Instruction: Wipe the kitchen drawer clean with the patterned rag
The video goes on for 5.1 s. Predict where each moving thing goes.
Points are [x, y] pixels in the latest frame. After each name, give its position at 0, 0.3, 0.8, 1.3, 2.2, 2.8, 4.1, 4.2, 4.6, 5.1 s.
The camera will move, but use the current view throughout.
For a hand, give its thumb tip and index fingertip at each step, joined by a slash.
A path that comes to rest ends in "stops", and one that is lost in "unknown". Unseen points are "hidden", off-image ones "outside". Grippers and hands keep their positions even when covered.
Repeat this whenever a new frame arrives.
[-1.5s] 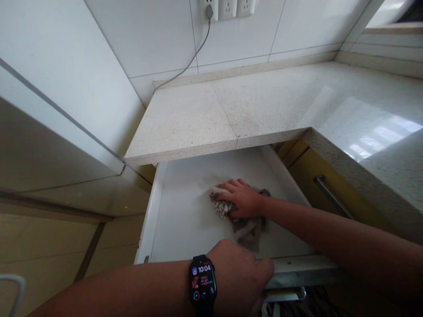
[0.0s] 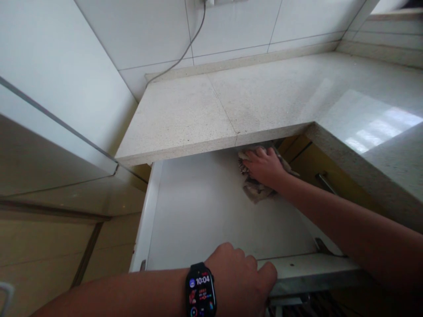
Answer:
brown patterned rag: [262, 174] [274, 168] [271, 164] [266, 162] [260, 159] [266, 172] [267, 184] [267, 184] [282, 200] [288, 209]
left hand: [269, 307]/[263, 279] [268, 303]/[262, 278] [277, 311]/[263, 276] [274, 308]/[263, 276] [267, 289]/[263, 273] outside/[268, 276] [275, 309]/[267, 280] [275, 308]/[268, 280] [274, 293]/[274, 278] [281, 281]/[269, 260]
right hand: [251, 168]/[245, 165] [260, 157]/[257, 157] [254, 157]/[253, 157] [250, 155]/[247, 154] [243, 151]/[242, 145] [247, 167]/[244, 156] [251, 177]/[244, 166] [252, 178]/[244, 166] [268, 181]/[252, 180] [276, 192]/[257, 191]

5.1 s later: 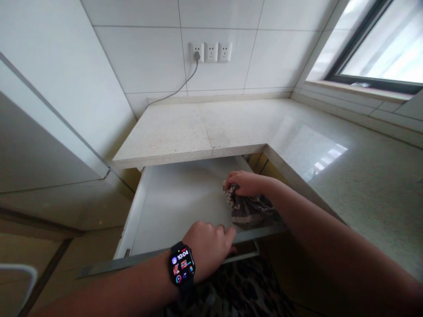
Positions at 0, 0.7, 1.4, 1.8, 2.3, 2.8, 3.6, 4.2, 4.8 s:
brown patterned rag: [247, 204] [235, 199] [193, 221] [230, 215] [282, 207] [206, 217] [281, 209] [256, 214] [264, 218]
left hand: [234, 252]/[227, 238] [226, 237]/[219, 227] [143, 212]/[148, 208] [131, 212]/[142, 201] [148, 216]/[152, 217] [151, 218]/[151, 221] [177, 218]/[177, 220] [209, 229]/[203, 233] [209, 229]/[203, 232]
right hand: [239, 192]/[226, 192] [223, 191]/[220, 181] [195, 221]/[183, 226] unknown

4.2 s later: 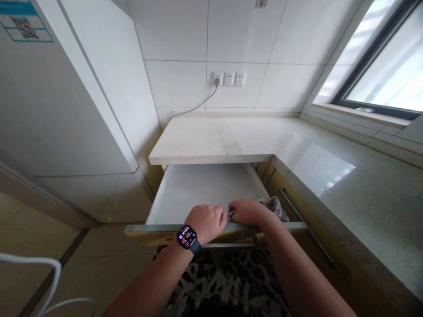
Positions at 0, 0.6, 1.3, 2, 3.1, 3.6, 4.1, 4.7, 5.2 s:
brown patterned rag: [263, 210] [270, 214] [252, 215] [260, 215] [227, 198] [229, 194] [226, 185] [221, 179] [232, 173]
left hand: [224, 214]/[218, 218] [225, 214]/[218, 218] [220, 212]/[216, 216] [220, 212]/[217, 216] [223, 214]/[223, 212] [249, 197]/[239, 189] [235, 206]/[233, 184] [223, 186]/[228, 171] [243, 174]/[244, 165]
right hand: [235, 216]/[231, 214] [251, 215]/[245, 214] [242, 213]/[235, 211] [251, 213]/[243, 210] [246, 206]/[235, 191] [289, 167]/[281, 165] [277, 167]/[267, 162] [271, 177]/[259, 169] [269, 174]/[260, 164]

